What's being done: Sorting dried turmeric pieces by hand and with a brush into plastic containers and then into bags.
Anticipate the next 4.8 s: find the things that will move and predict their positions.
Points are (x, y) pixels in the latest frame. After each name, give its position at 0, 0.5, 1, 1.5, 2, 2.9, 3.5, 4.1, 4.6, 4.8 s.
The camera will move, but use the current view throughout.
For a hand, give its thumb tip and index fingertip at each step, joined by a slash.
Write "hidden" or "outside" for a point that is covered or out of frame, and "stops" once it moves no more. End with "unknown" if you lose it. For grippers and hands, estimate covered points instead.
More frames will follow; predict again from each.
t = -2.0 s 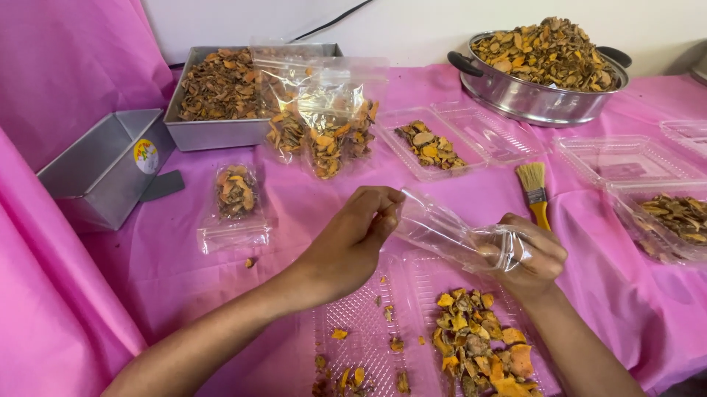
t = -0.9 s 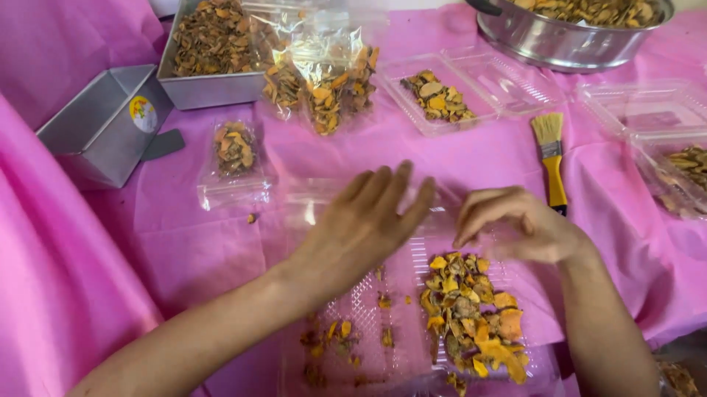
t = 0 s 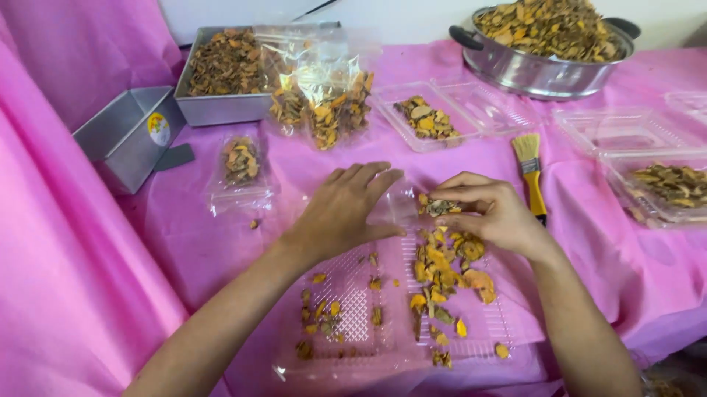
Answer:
clear zip bag: (376, 206) (382, 221) (377, 219) (372, 222) (372, 221) (380, 216) (377, 219) (376, 220) (365, 217) (367, 216)
left hand: (401, 235)/(402, 174) (409, 254)/(420, 197) (417, 242)/(409, 184) (416, 241)/(402, 181) (410, 244)/(397, 183) (417, 249)/(408, 190) (417, 248)/(408, 191) (415, 250)/(405, 190) (408, 244)/(394, 181) (409, 243)/(393, 181)
right hand: (440, 226)/(429, 195) (437, 223)/(440, 195) (441, 222)/(438, 171) (443, 247)/(430, 226) (441, 266)/(429, 250) (433, 213)/(423, 191) (425, 218)/(417, 210) (444, 212)/(435, 212) (418, 335)/(404, 241) (419, 299)/(404, 247)

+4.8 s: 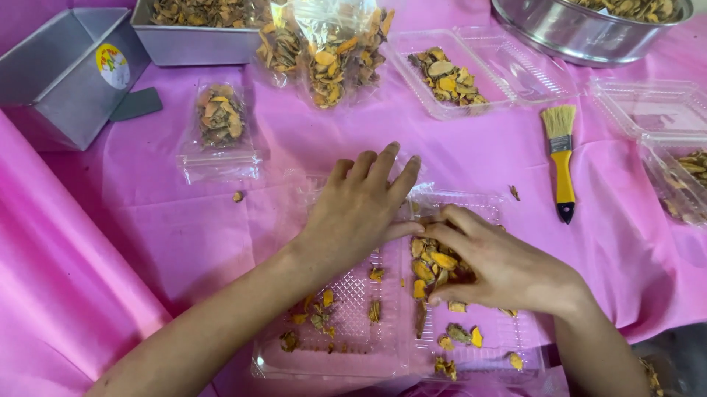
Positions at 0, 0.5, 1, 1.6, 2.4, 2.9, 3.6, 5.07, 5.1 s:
clear zip bag: (376, 198) (381, 203) (383, 202) (386, 207) (382, 207) (373, 208) (366, 210) (373, 209) (373, 211)
handful of dried turmeric pieces: hidden hidden hidden hidden (482, 308) (482, 308) (465, 331) (499, 245) (505, 230)
left hand: (423, 233)/(412, 158) (427, 232)/(413, 161) (433, 233)/(432, 173) (431, 230)/(438, 182) (410, 211)/(434, 181) (402, 205)/(429, 179) (405, 209)/(422, 174) (406, 204)/(437, 175) (408, 206)/(437, 173)
right hand: (430, 299)/(416, 237) (462, 229)/(452, 216) (454, 224)/(441, 187) (447, 234)/(431, 236) (499, 200)/(472, 198) (481, 292)/(477, 239) (488, 358)/(471, 303) (469, 247)/(466, 241) (477, 233)/(477, 225)

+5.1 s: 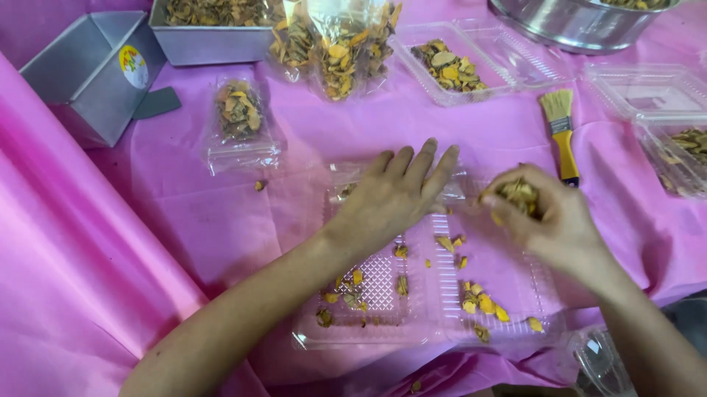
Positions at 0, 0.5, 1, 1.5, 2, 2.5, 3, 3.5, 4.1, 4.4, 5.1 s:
clear zip bag: (392, 189) (439, 183) (444, 183) (431, 163) (412, 196) (386, 179) (389, 180) (391, 182) (428, 184) (442, 187) (435, 171)
handful of dried turmeric pieces: (516, 197) (504, 131) (488, 153) (447, 154) hidden hidden hidden hidden hidden hidden hidden
left hand: (424, 183)/(451, 149) (475, 221)/(455, 122) (474, 217)/(450, 120) (475, 191)/(439, 99) (436, 225)/(452, 151) (432, 206)/(431, 136) (436, 208)/(434, 142) (436, 208)/(433, 143) (455, 221)/(448, 137) (476, 222)/(462, 116) (470, 182)/(446, 93)
right hand: (489, 204)/(488, 198) (483, 105)/(473, 117) (499, 115)/(494, 130) (562, 137)/(537, 142) (443, 265)/(433, 209) (468, 300)/(446, 274) (442, 348)/(425, 270) (467, 309)/(467, 309) (540, 166)/(532, 197) (498, 95)/(488, 145) (608, 52)/(593, 59)

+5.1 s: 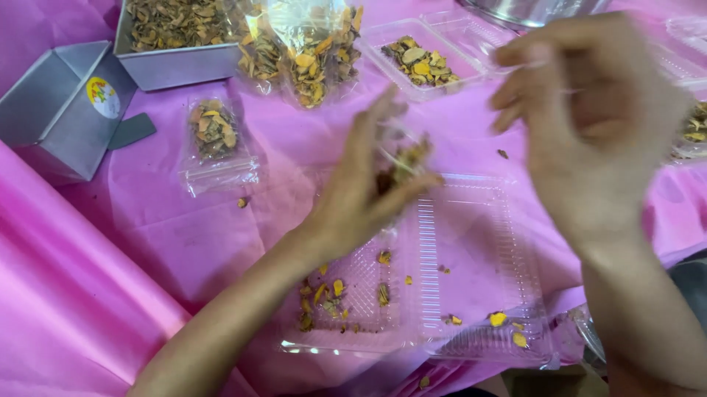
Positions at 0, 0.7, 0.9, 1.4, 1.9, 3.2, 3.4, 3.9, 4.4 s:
clear zip bag: (398, 171) (403, 178) (407, 180) (413, 181) (415, 208) (410, 258) (417, 262) (428, 301) (427, 282)
left hand: (434, 178)/(397, 93) (440, 219)/(424, 123) (431, 223)/(425, 131) (447, 229)/(432, 109) (401, 171)/(406, 136) (381, 211)/(412, 194) (394, 213)/(407, 196) (422, 259)/(426, 252) (405, 228)/(435, 240)
right hand: (532, 42)/(522, 48) (500, 285)/(484, 286) (491, 238)/(470, 229) (526, 175)/(518, 137) (458, 146)/(456, 124) (438, 205)/(431, 194) (465, 231)/(448, 206) (438, 270)/(454, 281) (456, 260)/(460, 257)

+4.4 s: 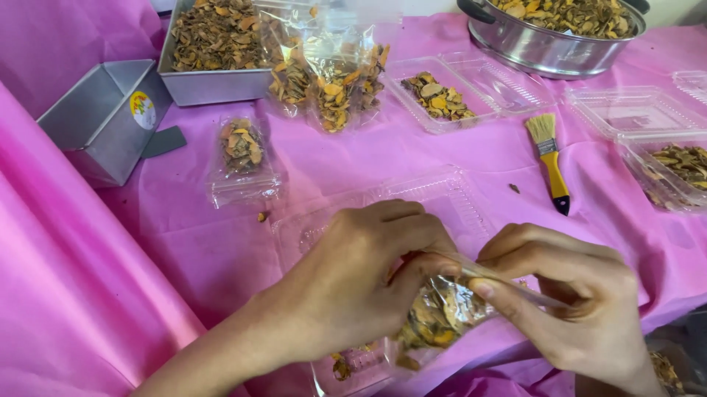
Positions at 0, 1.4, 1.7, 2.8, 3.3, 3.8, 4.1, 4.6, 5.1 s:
clear zip bag: (444, 309) (443, 286) (393, 171) (293, 92) stops
small zip bag of turmeric pieces: (243, 154) (243, 154) (243, 154) (242, 145) (242, 133) (220, 108) (227, 109) (218, 112) (233, 108)
left hand: (427, 254)/(456, 269) (420, 217)/(439, 228) (325, 129)/(332, 88) (219, 170)/(235, 149) (228, 152)/(236, 141) (166, 85)/(180, 83) (174, 91)/(176, 85) (209, 93)/(197, 104) (230, 92)/(214, 106)
right hand: (473, 289)/(477, 286) (488, 270)/(484, 259) (445, 141)/(440, 148) (412, 110)/(400, 106) (506, 143)/(495, 138) (500, 152)/(492, 152) (498, 155)/(491, 153) (491, 162)/(484, 161) (485, 164)/(480, 164)

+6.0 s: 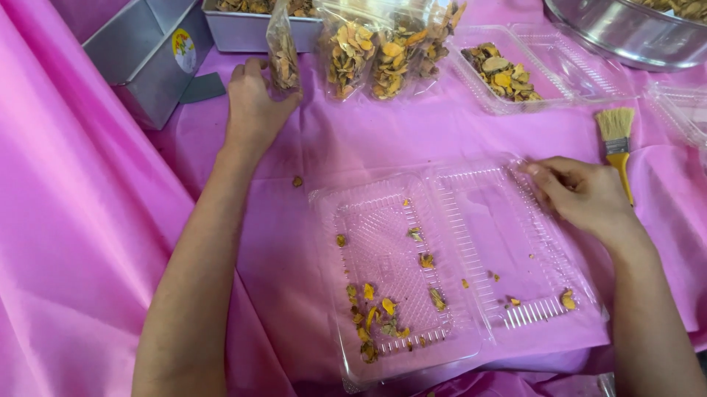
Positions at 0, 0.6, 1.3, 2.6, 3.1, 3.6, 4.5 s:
small zip bag of turmeric pieces: (283, 55) (284, 54) (287, 51) (297, 51) (303, 53) stops
clear plastic clamshell container: (453, 261) (497, 256) (544, 314) outside outside outside outside
left hand: (297, 96)/(270, 67) (308, 102)/(263, 52) (328, 111)/(263, 50) (337, 117)/(272, 57) (339, 119)/(275, 58) (343, 121)/(281, 59) (337, 122)/(277, 63)
right hand: (534, 170)/(527, 167) (556, 220)/(561, 180) (526, 318)/(518, 268) outside unknown

